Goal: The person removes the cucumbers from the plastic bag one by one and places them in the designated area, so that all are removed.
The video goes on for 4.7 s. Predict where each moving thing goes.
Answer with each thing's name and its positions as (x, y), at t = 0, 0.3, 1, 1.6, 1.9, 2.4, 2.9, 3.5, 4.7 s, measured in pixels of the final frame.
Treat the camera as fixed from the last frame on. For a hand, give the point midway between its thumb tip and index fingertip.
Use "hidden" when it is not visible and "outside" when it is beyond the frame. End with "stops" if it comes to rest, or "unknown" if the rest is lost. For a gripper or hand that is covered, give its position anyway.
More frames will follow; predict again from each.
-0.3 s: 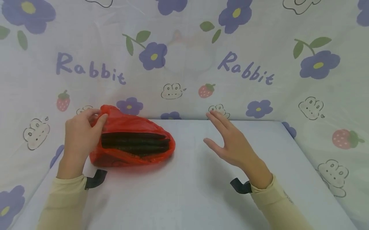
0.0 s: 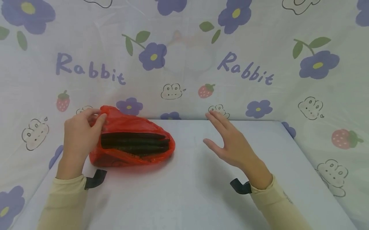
left hand: (113, 113) (113, 113) (112, 114) (116, 118) (116, 118) (117, 118) (116, 118) (118, 119) (119, 119)
right hand: (207, 126) (208, 126) (202, 127) (186, 129) (178, 130) (171, 132) (163, 133) (157, 136) (158, 141)

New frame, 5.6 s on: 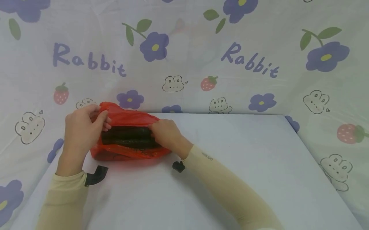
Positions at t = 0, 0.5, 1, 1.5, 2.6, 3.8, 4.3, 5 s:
slender dark green cucumber: (134, 132) (136, 127) (144, 123) (152, 121) (181, 115) (203, 113) (207, 115) (210, 119)
right hand: (159, 131) (164, 124) (173, 122) (181, 120) (204, 117) (222, 114) (225, 116) (227, 120)

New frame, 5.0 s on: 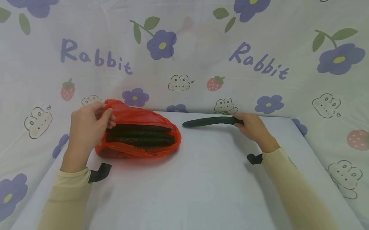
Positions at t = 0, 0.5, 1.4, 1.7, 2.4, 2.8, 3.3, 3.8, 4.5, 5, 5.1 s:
right hand: (232, 121) (232, 124) (232, 125) (231, 125) (219, 120) (218, 121) (208, 120) (197, 122) (182, 126) (175, 128) (174, 128)

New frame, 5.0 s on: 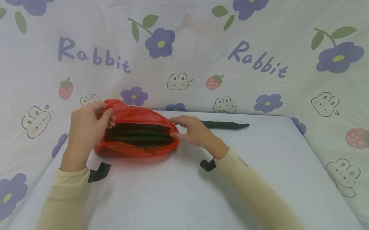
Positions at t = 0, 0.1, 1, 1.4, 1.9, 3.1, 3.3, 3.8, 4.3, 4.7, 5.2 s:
right hand: (174, 127) (173, 127) (162, 130) (159, 133) (155, 136) (152, 139) (153, 141) (153, 139) (153, 135) stops

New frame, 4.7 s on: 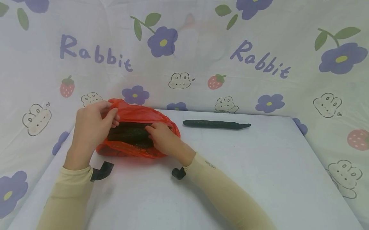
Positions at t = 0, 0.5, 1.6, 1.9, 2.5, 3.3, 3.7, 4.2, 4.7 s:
thicker dark green cucumber: (138, 135) (138, 135) (140, 131) (142, 131) (152, 129) (174, 123) (182, 123) (195, 122) (206, 122)
right hand: (154, 132) (153, 135) (162, 128) (167, 127) (176, 126) (194, 123) (201, 123) (212, 122) (223, 122)

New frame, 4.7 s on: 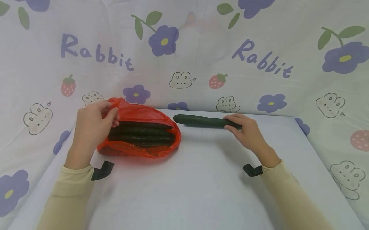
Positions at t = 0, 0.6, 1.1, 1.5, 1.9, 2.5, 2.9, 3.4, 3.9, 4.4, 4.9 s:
thicker dark green cucumber: (208, 122) (216, 124) (215, 127) (213, 130) (214, 131) (213, 133) (213, 133) (213, 133) (210, 134) stops
right hand: (224, 122) (231, 125) (231, 127) (228, 129) (228, 129) (228, 132) (228, 132) (229, 132) (225, 126) (216, 122) (203, 120)

